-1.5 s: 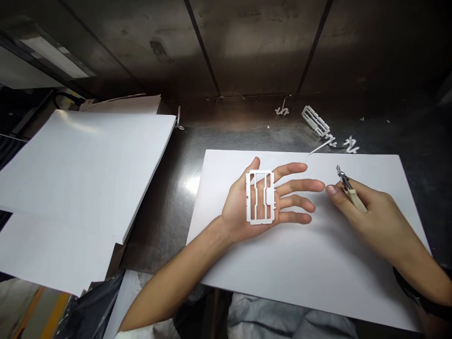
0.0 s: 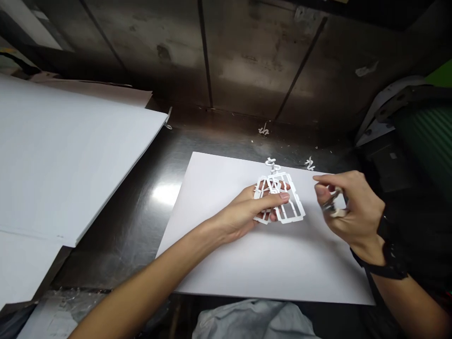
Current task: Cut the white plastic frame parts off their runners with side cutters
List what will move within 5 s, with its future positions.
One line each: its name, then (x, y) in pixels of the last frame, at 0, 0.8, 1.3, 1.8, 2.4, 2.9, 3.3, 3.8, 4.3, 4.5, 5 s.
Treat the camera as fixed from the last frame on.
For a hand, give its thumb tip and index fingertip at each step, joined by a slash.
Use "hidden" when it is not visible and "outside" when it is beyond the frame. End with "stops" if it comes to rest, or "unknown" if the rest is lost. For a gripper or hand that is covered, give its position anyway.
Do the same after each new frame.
white plastic frame part: (262, 200) (264, 194) (265, 198) (265, 198) (262, 187) (260, 183) (259, 184) (260, 186) (260, 186) (260, 188) (258, 184)
white plastic frame part: (287, 198) (294, 190) (292, 193) (290, 196) (286, 190) (282, 184) (281, 184) (281, 187) (279, 187) (279, 188) (279, 185)
side cutters with cream handles: (335, 201) (321, 188) (318, 188) (315, 189) (312, 195) (303, 206) (302, 208) (303, 210) (304, 212) (305, 213) (303, 208)
white curly plastic runner: (272, 166) (292, 164) (289, 170) (285, 172) (296, 173) (296, 174) (296, 178) (297, 183) (297, 184) (299, 186) (297, 173)
left hand: (296, 196)/(292, 196) (275, 181)/(285, 183) (276, 185)/(288, 186) (271, 176)/(286, 188) (289, 193)/(288, 200) (287, 190)/(283, 200) (286, 191)/(285, 202) (289, 194)/(284, 210) (289, 195)/(281, 210) (289, 198)/(284, 207) (287, 192)/(284, 202)
right hand: (321, 187)/(314, 182) (297, 189)/(299, 197) (295, 189)/(296, 201) (291, 192)/(291, 202) (295, 195)/(294, 208) (288, 207)/(301, 220) (288, 211)/(301, 223) (289, 211)/(298, 226) unknown

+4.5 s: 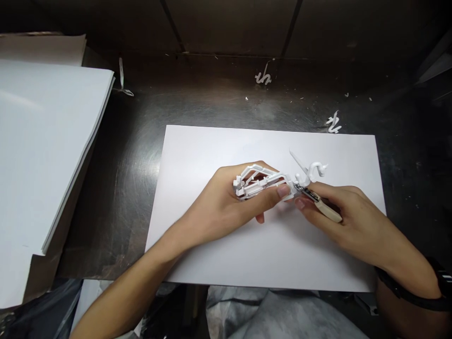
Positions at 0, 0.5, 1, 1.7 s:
white plastic frame part: (248, 176) (246, 170) (262, 179) (259, 186)
white plastic frame part: (272, 186) (270, 178) (278, 188) (298, 187)
side cutters with cream handles: (317, 201) (316, 194) (321, 181) (347, 164)
white curly plastic runner: (312, 172) (311, 147) (311, 147) hidden
left hand: (292, 190)/(285, 204) (290, 181)/(286, 194) (295, 183)/(300, 188) (266, 156)/(297, 166)
right hand: (297, 203)/(308, 215) (300, 193)/(322, 212) (290, 184)/(294, 194) (313, 170)/(316, 187)

